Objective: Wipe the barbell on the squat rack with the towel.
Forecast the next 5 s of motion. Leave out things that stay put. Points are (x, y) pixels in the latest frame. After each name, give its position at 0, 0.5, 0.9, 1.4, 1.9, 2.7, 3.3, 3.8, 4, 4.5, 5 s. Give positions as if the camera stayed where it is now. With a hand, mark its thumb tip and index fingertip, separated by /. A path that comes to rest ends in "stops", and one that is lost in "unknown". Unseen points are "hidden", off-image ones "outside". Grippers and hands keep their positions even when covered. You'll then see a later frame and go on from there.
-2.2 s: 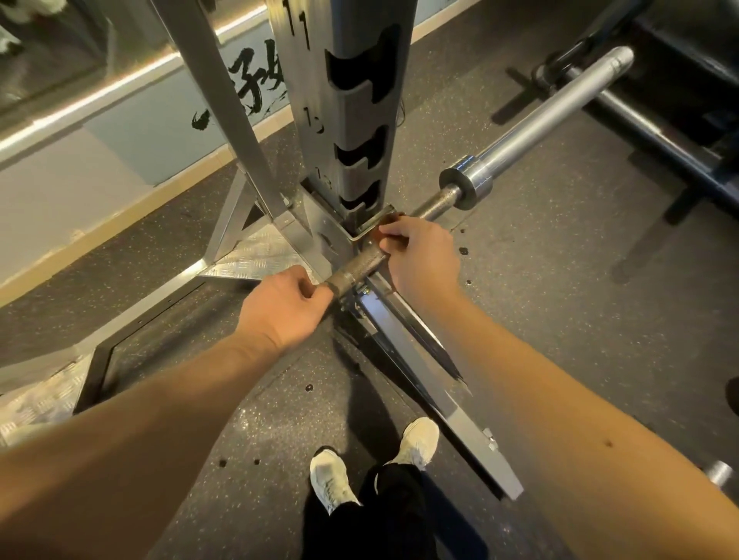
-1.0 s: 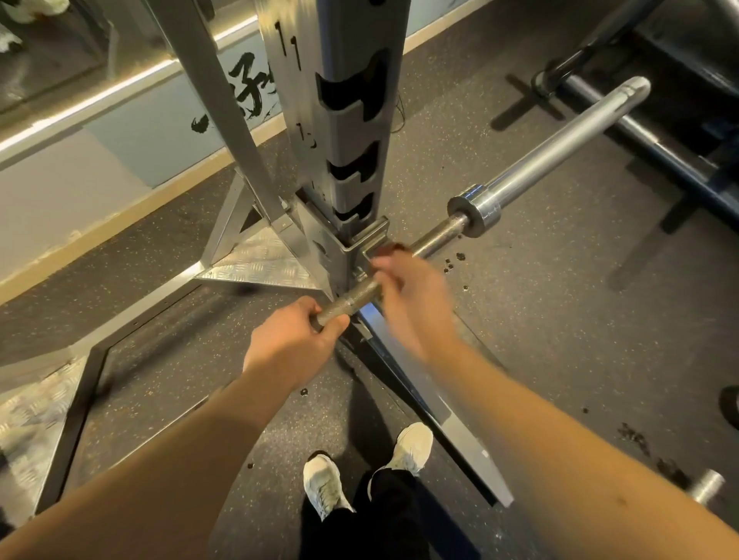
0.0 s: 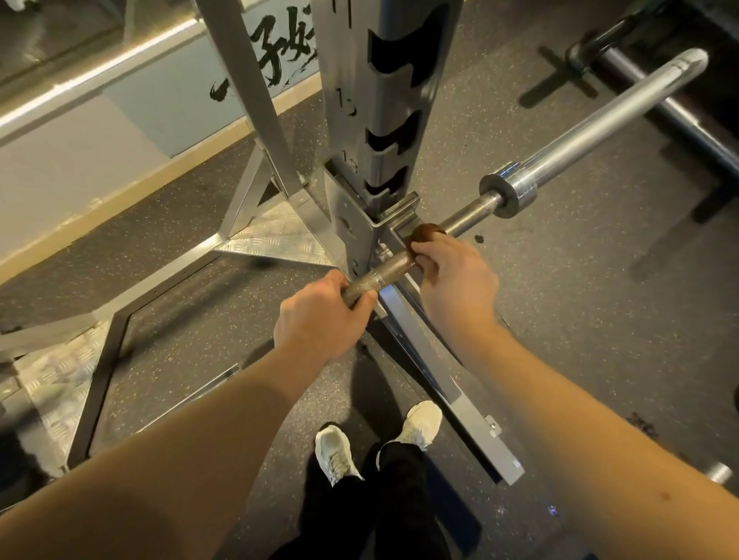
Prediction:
reddish-brown towel: (423, 237) (405, 251) (426, 262) (413, 260) (419, 258) (447, 221) (472, 209) (487, 198) (469, 211) (458, 211) (422, 235)
right hand: (416, 267)/(406, 252) (412, 286)/(399, 262) (423, 266)/(417, 249) (398, 267)/(401, 250) (410, 258)/(411, 244) (442, 210)/(439, 204) (477, 223)/(473, 192) (479, 232)/(481, 193) (451, 250)/(452, 210) (453, 228)/(447, 208) (416, 254)/(408, 239)

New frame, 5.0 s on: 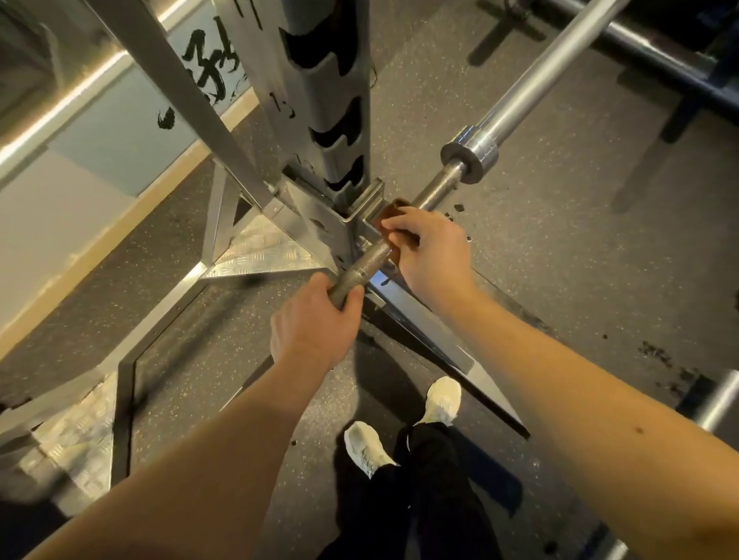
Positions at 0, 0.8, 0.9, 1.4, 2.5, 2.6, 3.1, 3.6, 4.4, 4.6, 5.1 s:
reddish-brown towel: (393, 219) (423, 214) (429, 221) (432, 198) (381, 211) (414, 180) (402, 183) (360, 221) (381, 199) (419, 151) (386, 185)
steel barbell: (359, 271) (358, 274) (357, 273) (347, 266) (357, 258) (356, 254) (351, 250) (342, 257) (345, 253) (345, 249) (340, 251)
left hand: (356, 282)/(338, 293) (353, 285)/(337, 303) (353, 283)/(340, 302) (333, 265)/(344, 304) (349, 266)/(326, 284) (344, 263)/(324, 284) (336, 258)/(323, 281) (331, 249)/(326, 280) (327, 243)/(318, 277) (338, 253)/(316, 265) (338, 268)/(320, 276)
right hand: (391, 239)/(380, 226) (422, 227)/(424, 193) (426, 234)/(437, 193) (426, 209)/(430, 170) (392, 221)/(376, 202) (424, 190)/(410, 166) (412, 193)/(396, 172) (381, 229)/(364, 206) (393, 209)/(380, 186) (429, 179)/(414, 147) (391, 203)/(380, 179)

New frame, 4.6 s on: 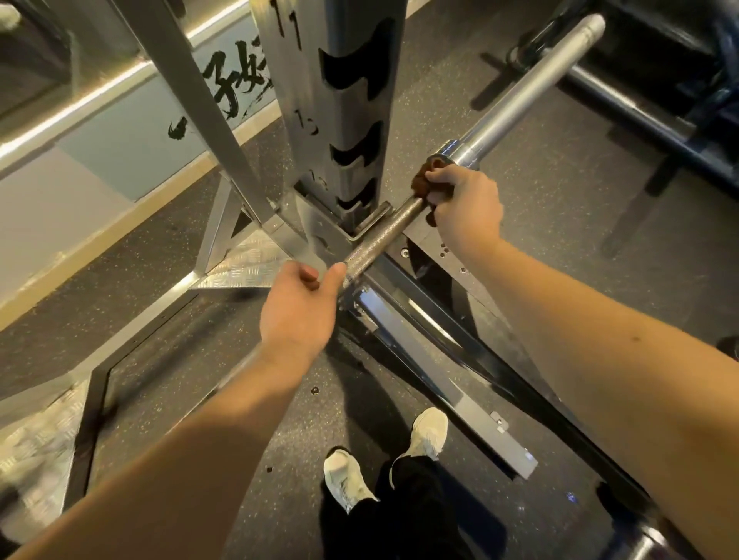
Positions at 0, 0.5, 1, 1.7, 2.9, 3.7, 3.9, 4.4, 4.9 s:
reddish-brown towel: (431, 179) (396, 207) (377, 225) (348, 282) (319, 296) (256, 343) (298, 317) (310, 306) (309, 305)
steel barbell: (352, 267) (346, 268) (347, 268) (279, 334) (236, 375) (229, 382) stops
left hand: (345, 269)/(321, 280) (342, 285)/(323, 291) (341, 275)/(331, 289) (240, 348)/(226, 338) (220, 407)/(193, 414) stops
right hand: (438, 206)/(426, 175) (400, 225)/(391, 202) (394, 230)/(385, 206) (344, 284)/(343, 259) (324, 307)/(310, 293) (269, 356)/(250, 347) (295, 333)/(287, 312) (298, 317)/(286, 297) (297, 310)/(295, 288)

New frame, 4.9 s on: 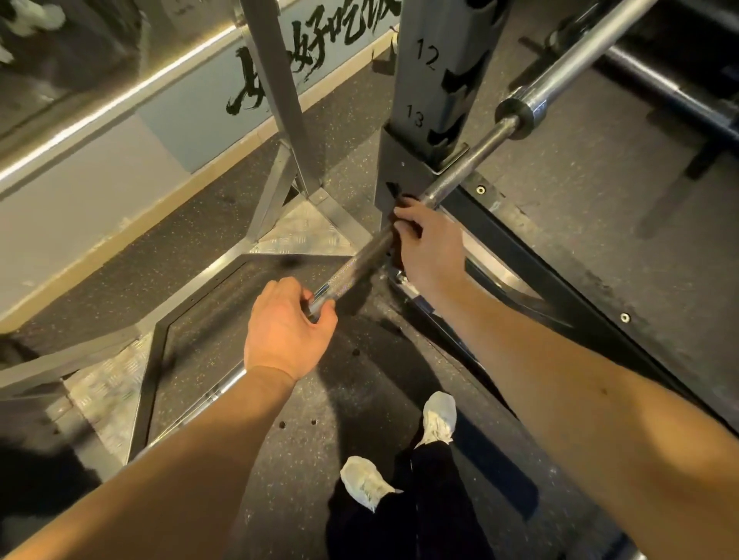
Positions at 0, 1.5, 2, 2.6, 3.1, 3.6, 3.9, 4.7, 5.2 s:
reddish-brown towel: (405, 222) (419, 258) (345, 282) (362, 267) (360, 281) (432, 235) (364, 274) (384, 254) (417, 214)
steel barbell: (338, 284) (340, 282) (324, 292) (333, 285) (332, 285) (347, 271) (335, 283) (345, 281) (350, 277)
left hand: (329, 301)/(311, 305) (337, 301)/(311, 308) (333, 293)/(318, 307) (338, 294)/(319, 299) (342, 295)/(317, 304) (345, 278)/(324, 304) (342, 285)/(320, 294) (347, 291)/(321, 302) (346, 289)/(321, 300)
right hand: (396, 225)/(393, 207) (415, 265)/(410, 240) (341, 281)/(331, 258) (356, 279)/(346, 260) (366, 268)/(352, 249) (425, 231)/(423, 206) (366, 270)/(355, 254) (391, 268)/(379, 251) (419, 243)/(414, 219)

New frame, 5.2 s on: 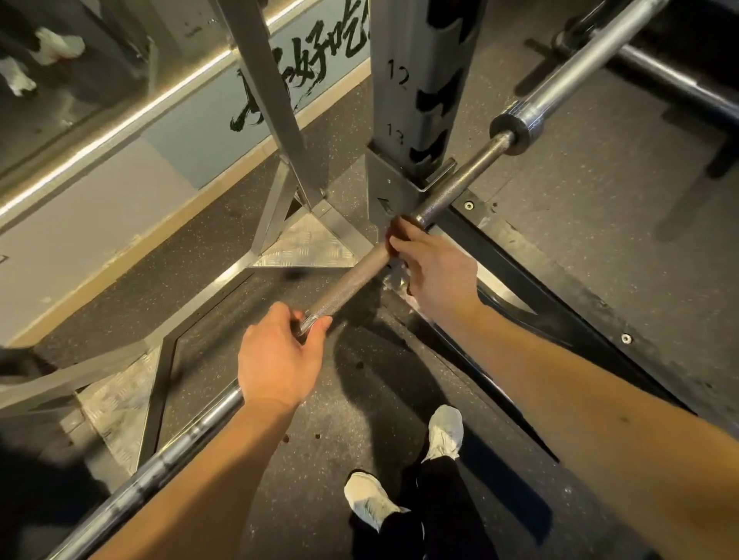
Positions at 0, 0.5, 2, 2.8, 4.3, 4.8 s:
reddish-brown towel: (401, 234) (384, 251) (388, 283) (346, 277) (413, 269) (383, 268)
left hand: (326, 315)/(302, 325) (326, 314)/(302, 325) (333, 321)/(305, 324) (321, 311)/(301, 330) (340, 302)/(315, 323) (339, 304)/(322, 319)
right hand: (404, 263)/(398, 239) (369, 295)/(362, 262) (377, 289)/(384, 263) (345, 286)/(339, 270) (414, 265)/(418, 232) (380, 271)/(377, 237)

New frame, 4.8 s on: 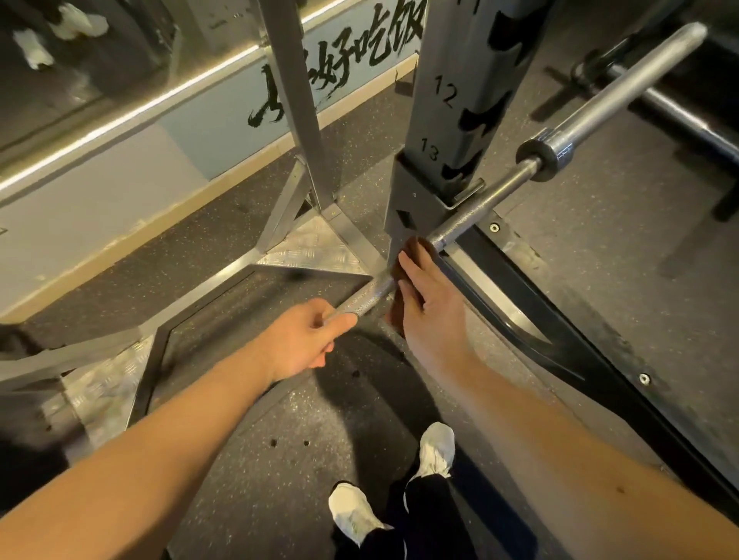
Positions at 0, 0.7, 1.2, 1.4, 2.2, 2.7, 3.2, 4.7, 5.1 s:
reddish-brown towel: (404, 283) (351, 341) (355, 359) (314, 409) (326, 477) outside outside outside outside
steel barbell: (359, 303) (319, 351) (283, 401) (262, 426) (241, 437) (204, 456) stops
left hand: (357, 317)/(336, 330) (335, 358)/(311, 363) (255, 448)/(234, 424) (226, 478)/(211, 469) (199, 526)/(177, 501) (255, 543)/(265, 539) outside outside outside
right hand: (401, 286)/(401, 251) (357, 347)/(345, 322) (355, 360)/(351, 332) (311, 412)/(302, 381) (315, 461)/(308, 408) outside/(269, 477) outside outside outside

